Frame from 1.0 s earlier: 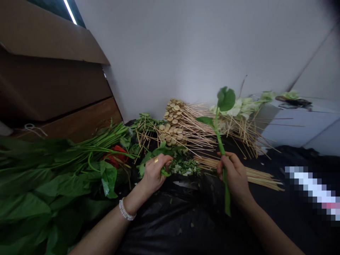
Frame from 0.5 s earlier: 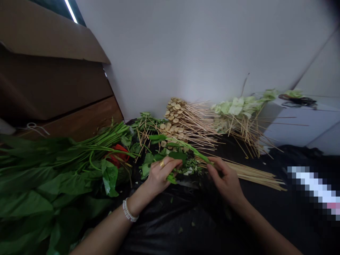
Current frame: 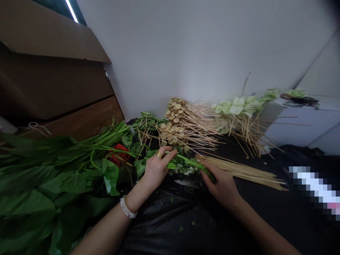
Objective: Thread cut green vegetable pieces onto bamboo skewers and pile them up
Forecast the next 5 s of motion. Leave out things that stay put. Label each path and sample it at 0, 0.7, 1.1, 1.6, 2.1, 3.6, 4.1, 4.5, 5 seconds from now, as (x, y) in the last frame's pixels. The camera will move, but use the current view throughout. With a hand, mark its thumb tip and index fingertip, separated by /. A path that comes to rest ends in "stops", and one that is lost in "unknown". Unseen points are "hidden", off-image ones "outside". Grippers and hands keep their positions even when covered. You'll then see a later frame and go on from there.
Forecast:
leafy water spinach stalk: (188, 161) (186, 163) (186, 161) (192, 169) (189, 172) (191, 181) hidden hidden hidden
small bunch of water spinach: (157, 163) (157, 165) (156, 163) (162, 167) (160, 169) (160, 182) stops
leafy water spinach stalk: (105, 149) (105, 149) (105, 149) (105, 149) (105, 149) (105, 149) (101, 151) (99, 148) (147, 122)
left hand: (167, 160)/(176, 151) (167, 156)/(170, 155) (166, 154)/(169, 151) (183, 171)/(192, 164) (182, 172)/(180, 173) (194, 187)/(193, 187) unknown
right hand: (203, 173)/(200, 163) (201, 175)/(196, 165) (202, 173)/(198, 164) (199, 176)/(193, 168) (196, 179)/(189, 171) (182, 176)/(178, 180) (121, 160)/(121, 159) (119, 149)/(120, 150) (170, 137)/(169, 134)

